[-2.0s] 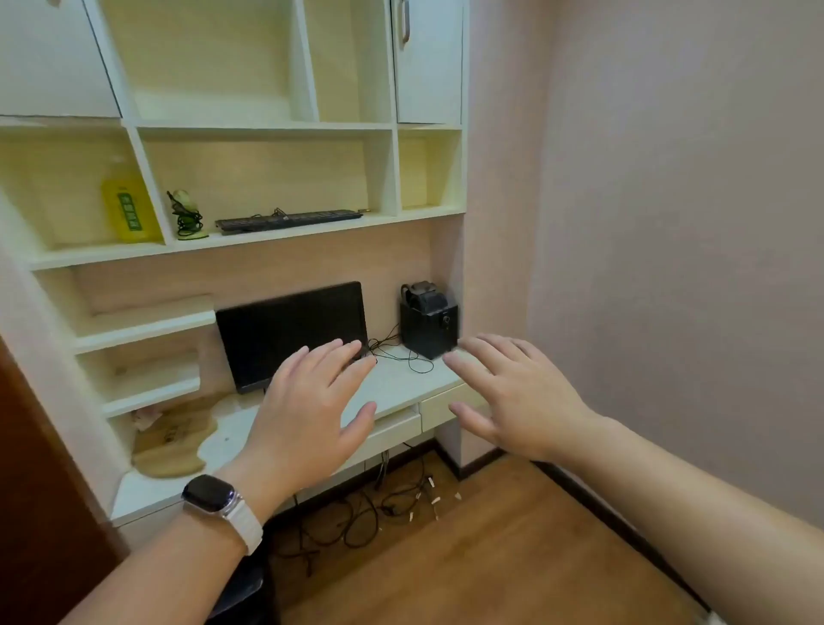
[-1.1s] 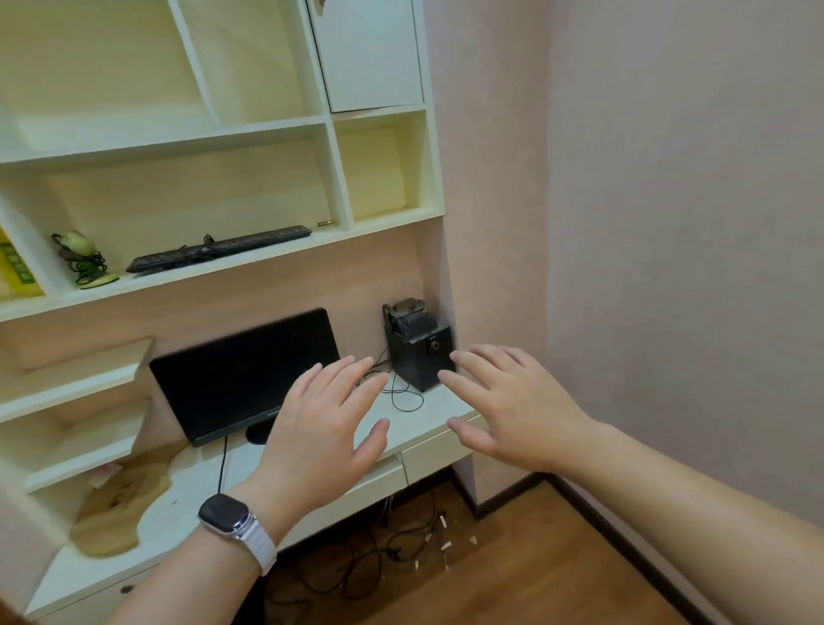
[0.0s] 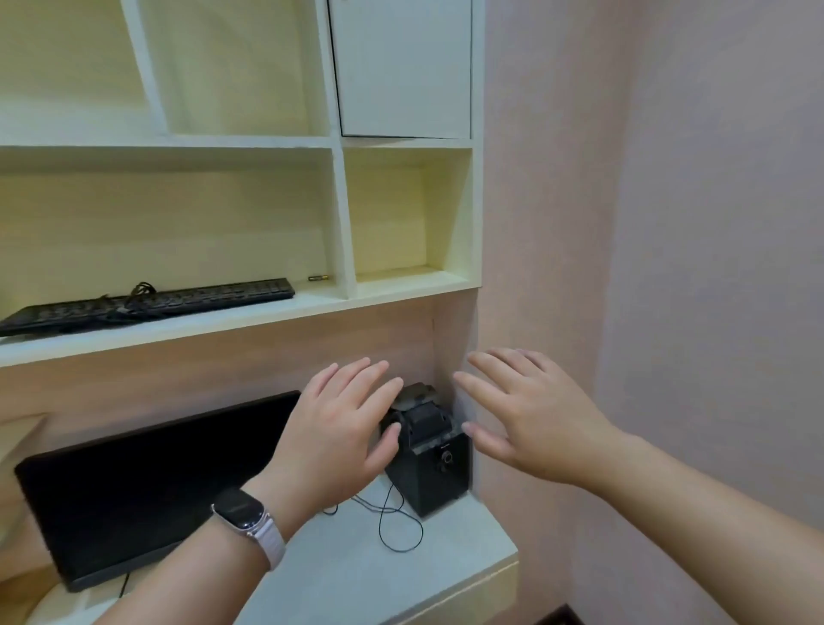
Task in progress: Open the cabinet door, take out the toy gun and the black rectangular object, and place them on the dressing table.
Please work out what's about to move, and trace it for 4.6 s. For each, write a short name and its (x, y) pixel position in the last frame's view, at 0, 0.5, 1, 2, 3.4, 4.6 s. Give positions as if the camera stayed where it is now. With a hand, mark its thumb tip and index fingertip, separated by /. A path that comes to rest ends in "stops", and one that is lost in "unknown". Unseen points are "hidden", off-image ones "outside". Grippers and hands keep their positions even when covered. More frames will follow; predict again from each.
white cabinet door with metal handle: (403, 62) (403, 62) (403, 62) outside outside (534, 15)
left hand: (390, 427)/(391, 387) (394, 340)/(391, 314) (374, 242)/(366, 220) (346, 182)/(344, 153) (376, 174)/(369, 146) (383, 124)/(369, 117)
right hand: (469, 422)/(468, 378) (451, 339)/(448, 311) (421, 236)/(415, 212) (348, 131)/(331, 113) (532, 106)/(539, 95) (396, 114)/(398, 96)

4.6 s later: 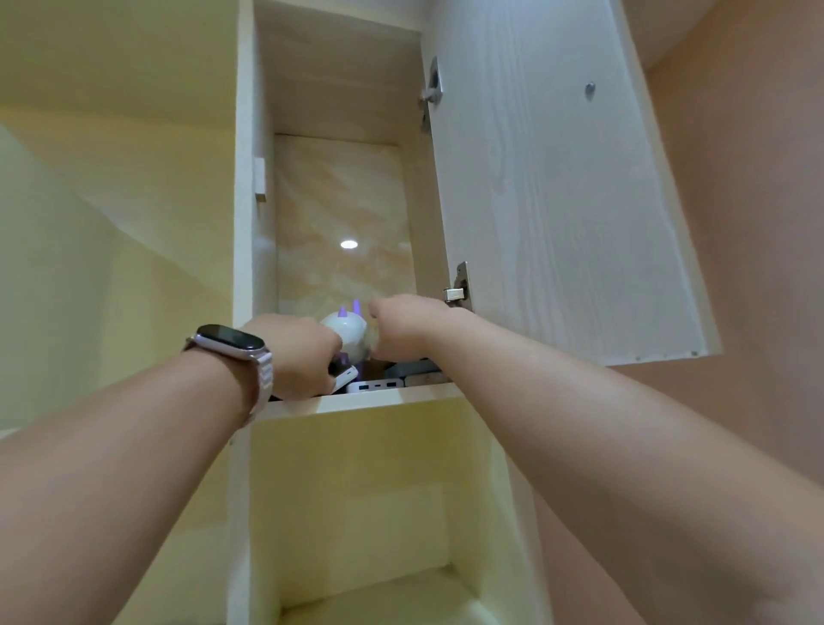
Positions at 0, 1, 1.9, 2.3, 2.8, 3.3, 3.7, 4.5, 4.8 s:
white and purple toy bubble gun: (345, 334) (370, 249) (515, 354) (534, 520) outside hidden hidden hidden hidden
black rectangular power bank: (339, 366) hidden (285, 402) (256, 569) outside hidden hidden hidden hidden
left hand: (345, 367)/(331, 356) (340, 353)/(332, 349) (231, 424)/(187, 448) (283, 598)/(256, 560) outside unknown
right hand: (367, 351)/(375, 325) (378, 279)/(384, 282) (486, 409)/(477, 423) (519, 582)/(510, 605) outside unknown

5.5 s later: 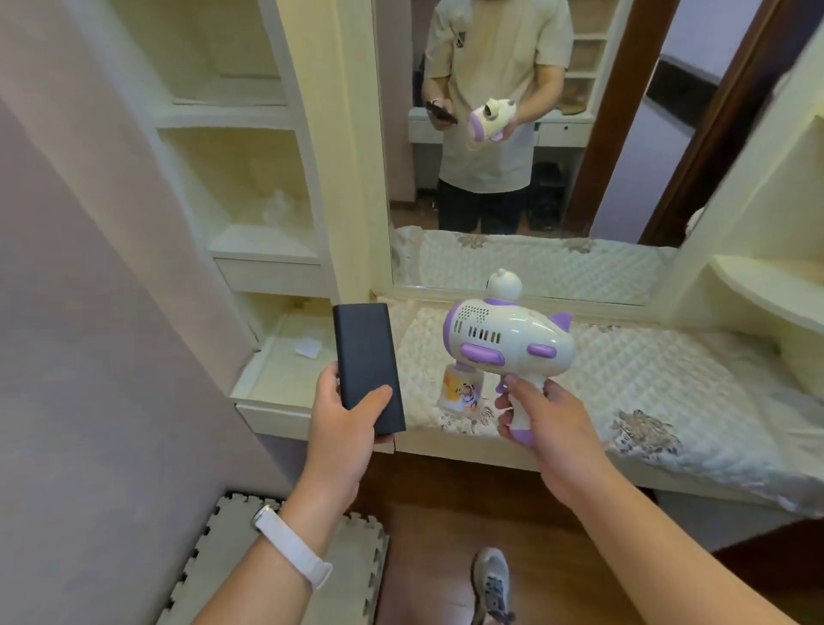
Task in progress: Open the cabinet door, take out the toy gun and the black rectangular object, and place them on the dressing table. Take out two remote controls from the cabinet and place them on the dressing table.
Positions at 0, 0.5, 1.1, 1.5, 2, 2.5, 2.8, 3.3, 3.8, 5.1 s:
white and purple toy bubble gun: (507, 341) (503, 275) (467, 290) (444, 296) (444, 305) (452, 308) (452, 308) (452, 308) hidden hidden
black rectangular power bank: (368, 367) (404, 307) (391, 331) (393, 338) (396, 337) (390, 332) (390, 332) (390, 332) (390, 332) hidden
left hand: (382, 380)/(358, 356) (426, 297)/(414, 286) (401, 316)/(393, 309) (394, 324)/(391, 318) (396, 325)/(389, 316) (412, 326)/(402, 313) (429, 336)/(414, 328) (410, 382)/(383, 372) outside unknown
right hand: (506, 379)/(501, 384) (508, 297)/(503, 305) (470, 309)/(470, 312) (450, 318)/(446, 319) (451, 322)/(452, 331) (471, 323)/(470, 322) (470, 327)/(460, 318) (437, 359)/(415, 349) outside unknown

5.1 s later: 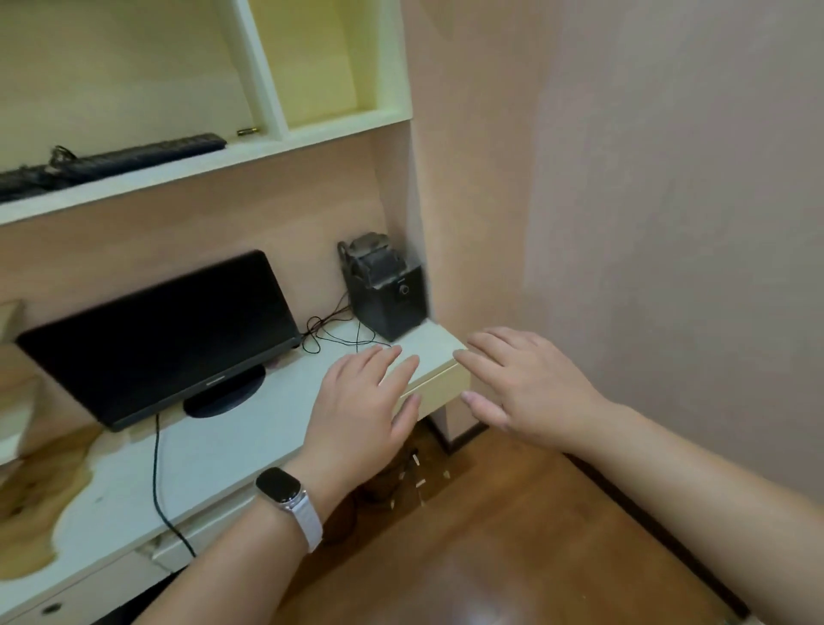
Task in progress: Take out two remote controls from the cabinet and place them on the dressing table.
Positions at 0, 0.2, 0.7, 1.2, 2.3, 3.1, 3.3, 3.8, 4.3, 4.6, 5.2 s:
white and orange remote control: hidden hidden outside outside outside outside outside outside (333, 95) (350, 130) (430, 211)
black remote control: hidden hidden outside outside outside outside outside outside (376, 67) (387, 114) (463, 197)
left hand: (412, 397)/(407, 364) (419, 337)/(411, 312) (354, 246)/(348, 224) (304, 138)/(302, 120) outside outside outside outside (333, 114)/(326, 103) (351, 148)/(344, 136) (428, 227)/(429, 216)
right hand: (467, 393)/(465, 358) (466, 329)/(461, 303) (401, 234)/(401, 218) (338, 117)/(344, 102) outside outside outside (372, 3)/outside (371, 101)/(368, 78) (379, 146)/(379, 121) (441, 225)/(464, 202)

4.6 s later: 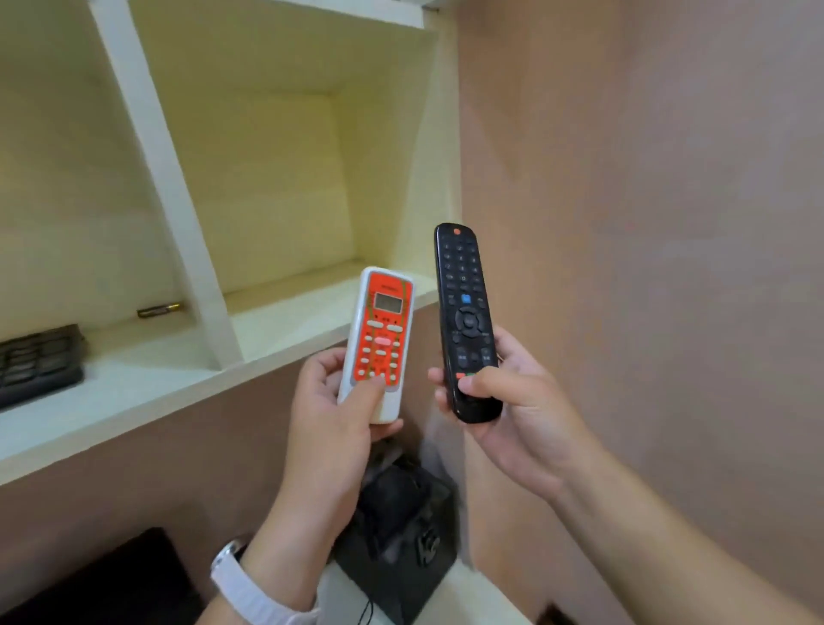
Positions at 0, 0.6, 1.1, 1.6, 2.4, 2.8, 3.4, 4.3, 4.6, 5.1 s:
white and orange remote control: (379, 344) (586, 535) hidden hidden hidden hidden hidden hidden hidden hidden
black remote control: (467, 322) (734, 577) hidden hidden hidden hidden hidden hidden hidden hidden
left hand: (377, 375)/(364, 352) (584, 584)/(574, 544) unknown
right hand: (458, 397)/(444, 331) outside/(708, 563) unknown

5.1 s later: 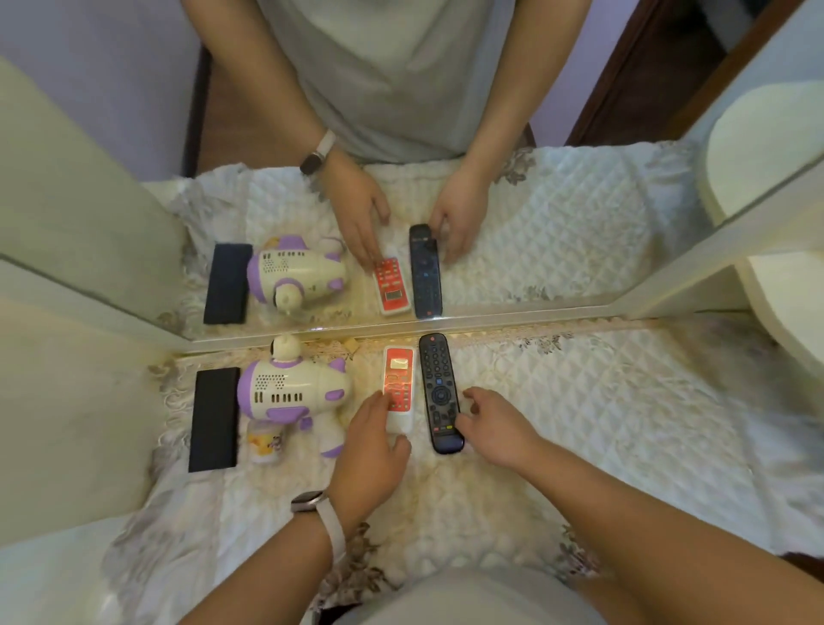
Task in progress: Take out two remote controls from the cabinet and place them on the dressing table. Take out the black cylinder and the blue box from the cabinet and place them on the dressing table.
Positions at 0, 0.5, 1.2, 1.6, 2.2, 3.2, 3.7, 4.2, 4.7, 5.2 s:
left hand: (403, 438)/(401, 399) (401, 485)/(377, 444) outside unknown
right hand: (455, 413)/(461, 391) (449, 450)/(432, 411) outside outside unknown

